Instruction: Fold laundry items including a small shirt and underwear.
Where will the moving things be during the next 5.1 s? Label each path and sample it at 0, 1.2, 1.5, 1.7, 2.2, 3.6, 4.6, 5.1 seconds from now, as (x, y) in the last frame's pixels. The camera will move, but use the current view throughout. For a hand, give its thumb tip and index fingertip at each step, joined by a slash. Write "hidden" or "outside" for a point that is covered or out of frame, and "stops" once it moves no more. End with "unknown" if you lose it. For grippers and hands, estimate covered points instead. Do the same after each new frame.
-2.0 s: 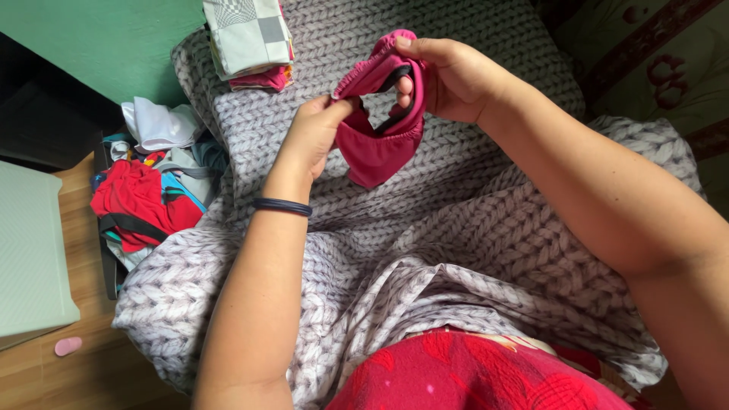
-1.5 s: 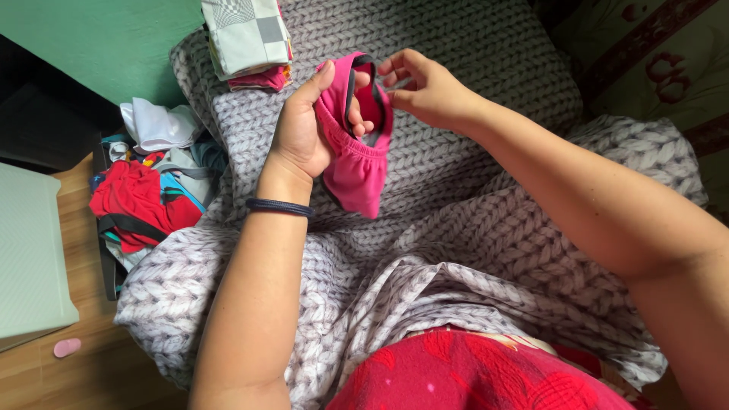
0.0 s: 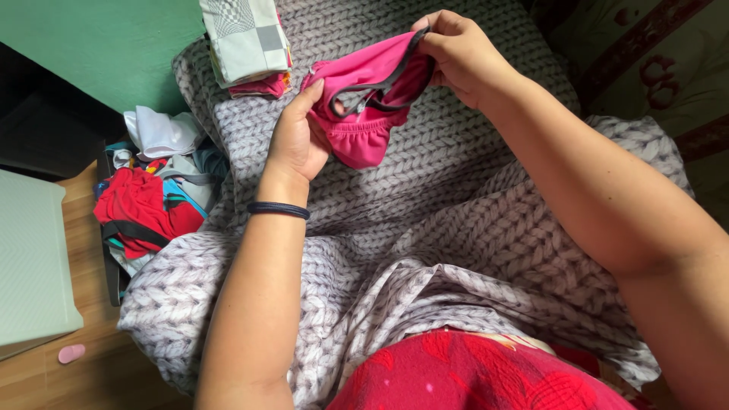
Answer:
pink shorts with black trim: (368, 96) (372, 107) (373, 105) (373, 105) (353, 149) (370, 105) (348, 101) (336, 119)
left hand: (319, 83)/(333, 83) (361, 135)/(357, 138) (361, 134)/(353, 139) (359, 129)/(353, 136) (348, 107)/(355, 110) (319, 103)/(325, 114) (319, 74)/(342, 73) (319, 74)/(342, 83)
right hand: (416, 37)/(414, 33) (430, 16)/(431, 16) (434, 18)/(433, 22) (438, 16)/(438, 27) (394, 84)/(396, 60) (419, 44)/(423, 43) (418, 61)/(425, 43) (357, 90)/(365, 91)

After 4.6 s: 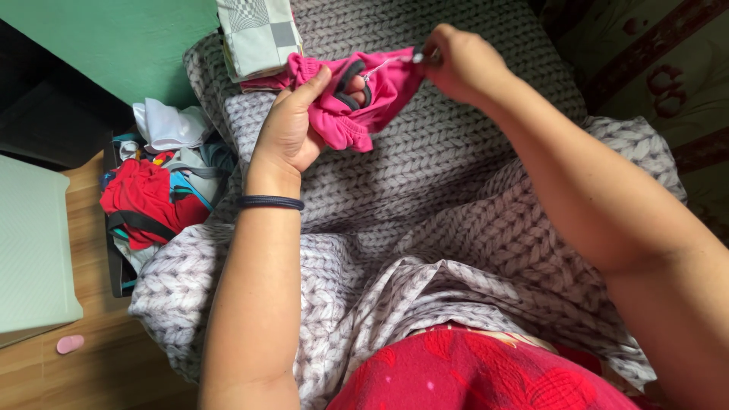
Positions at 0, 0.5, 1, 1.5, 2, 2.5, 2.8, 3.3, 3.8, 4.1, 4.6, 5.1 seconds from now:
pink shorts with black trim: (355, 99) (344, 116) (342, 100) (321, 96) (372, 97) (364, 91) (367, 99) (395, 97) (373, 118) (341, 131) (352, 119) (370, 82)
left hand: (328, 71)/(350, 70) (328, 70)/(350, 80) (331, 78)/(342, 84) (290, 59)/(307, 43) (355, 117)/(364, 104) (320, 97)/(325, 87) (328, 89)/(338, 98) (369, 149)/(369, 141) (366, 126)/(365, 119) (347, 99)/(346, 96) (352, 113)/(350, 96) (295, 92)/(298, 92)
right hand: (425, 60)/(433, 42) (365, 88)/(373, 88) (392, 53)/(382, 60) (395, 89)/(385, 72) (435, 26)/(425, 28) (432, 44)/(425, 44) (437, 40)/(429, 47) (452, 27)/(448, 34) (424, 48)/(428, 42) (373, 105)/(374, 101) (375, 85)/(383, 88) (439, 5)/outside

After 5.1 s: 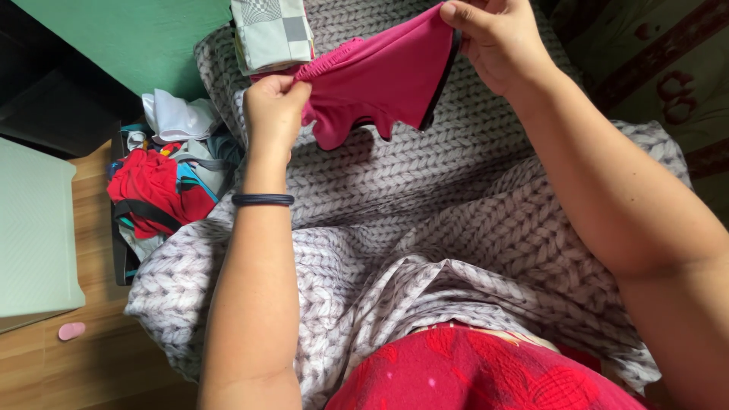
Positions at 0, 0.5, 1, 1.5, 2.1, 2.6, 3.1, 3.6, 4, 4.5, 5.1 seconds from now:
pink shorts with black trim: (379, 80) (390, 82) (369, 137) (374, 120) (377, 127) (365, 145) (343, 13) (369, 101) (376, 93) (382, 101) (384, 98)
left hand: (304, 89)/(307, 89) (316, 94)/(309, 80) (373, 101)/(373, 97) (323, 85)/(312, 72) (340, 89)/(328, 115) (349, 107)/(334, 101) (308, 87)/(311, 41) (324, 101)/(315, 99) (330, 90)/(318, 90) (326, 90)/(316, 88) (329, 83)/(317, 86)
right hand: (451, 4)/outside outside (380, 112)/(376, 85) (403, 104)/(396, 110) (432, 101)/(414, 109) (401, 145)/(383, 134) unknown

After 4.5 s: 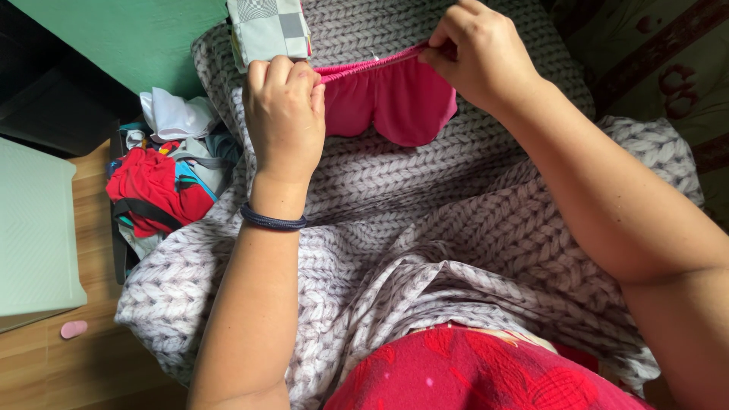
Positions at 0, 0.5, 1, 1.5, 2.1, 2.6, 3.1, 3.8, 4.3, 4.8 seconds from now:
pink shorts with black trim: (383, 97) (385, 93) (452, 99) (364, 103) (353, 95) (370, 120) (371, 114) stops
left hand: (325, 85)/(315, 83) (328, 78)/(317, 82) (402, 123)/(385, 126) (341, 128)/(347, 138) (315, 121)/(327, 133) (336, 155)/(318, 149) (370, 158)/(340, 125) (424, 191)/(423, 173) (424, 171)/(413, 164) (392, 159)/(370, 125)
right hand: (426, 54)/(440, 44) (445, 35)/(443, 31) (485, 49)/(488, 40) (325, 73)/(312, 30) (400, 122)/(399, 102) (415, 169)/(418, 148) (401, 130)/(414, 97) (415, 125)/(426, 93) (414, 126)/(425, 95) (410, 136)/(420, 103)

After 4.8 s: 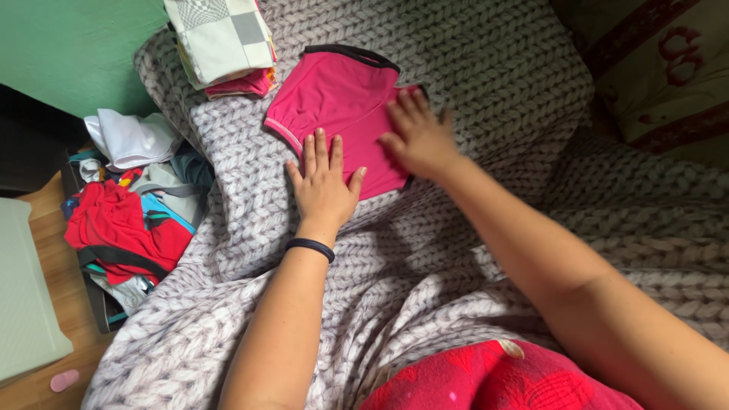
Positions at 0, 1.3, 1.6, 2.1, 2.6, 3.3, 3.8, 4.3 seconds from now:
pink shorts with black trim: (344, 120) (382, 137) (381, 134) (381, 137) (382, 132) (380, 126) stops
left hand: (364, 169)/(336, 135) (358, 154)/(332, 126) (360, 163)/(326, 122) (359, 166)/(327, 127) (359, 164)/(317, 128) (354, 159)/(323, 127) (351, 158)/(320, 126) (388, 195)/(373, 168)
right hand: (379, 142)/(387, 104) (415, 112)/(421, 91) (392, 71)/(391, 68) (358, 58)/(361, 51) (343, 148)/(331, 111) (360, 111)/(356, 73) (434, 204)/(416, 171) (450, 175)/(434, 159)

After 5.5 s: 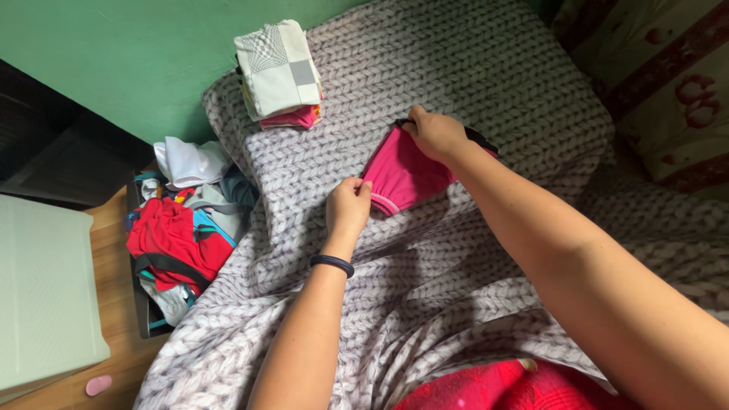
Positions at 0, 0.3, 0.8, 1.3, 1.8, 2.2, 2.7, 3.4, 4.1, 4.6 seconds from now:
pink shorts with black trim: (412, 167) (414, 168) (408, 165) (412, 159) (412, 159) (412, 159) (412, 159) (412, 159) (415, 174) (383, 98)
left hand: (369, 182)/(364, 185) (369, 180)/(363, 184) (374, 170)/(363, 160) (387, 185)/(368, 153) (391, 183)/(380, 153) (399, 186)/(383, 156) (404, 190)/(376, 156) (390, 189)/(366, 153) (358, 169)/(353, 165) (336, 132)/(334, 127)
right hand: (405, 126)/(415, 122) (404, 128)/(414, 122) (403, 126)/(408, 111) (391, 186)/(387, 151) (397, 187)/(397, 156) (443, 172)/(451, 143) (428, 177)/(437, 147) (387, 175)/(384, 144) (426, 140)/(423, 127) (444, 96)/(440, 77)

